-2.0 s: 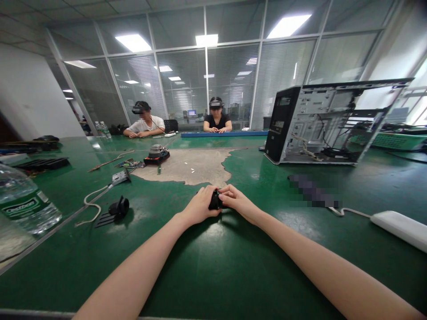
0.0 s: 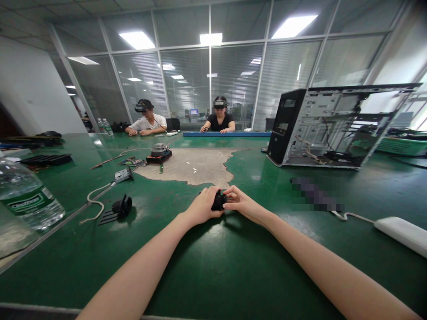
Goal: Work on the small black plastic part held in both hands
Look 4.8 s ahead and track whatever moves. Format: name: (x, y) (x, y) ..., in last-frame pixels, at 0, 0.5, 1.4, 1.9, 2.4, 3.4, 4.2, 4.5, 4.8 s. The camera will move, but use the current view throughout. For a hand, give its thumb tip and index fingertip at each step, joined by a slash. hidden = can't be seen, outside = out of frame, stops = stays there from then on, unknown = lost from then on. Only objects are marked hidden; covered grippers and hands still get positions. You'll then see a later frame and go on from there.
right hand: (225, 205)/(226, 196) (228, 195)/(232, 193) (221, 197)/(222, 195) (221, 199)/(223, 197) (221, 201)/(223, 197) (221, 202)/(223, 196) (222, 199)/(223, 196) stops

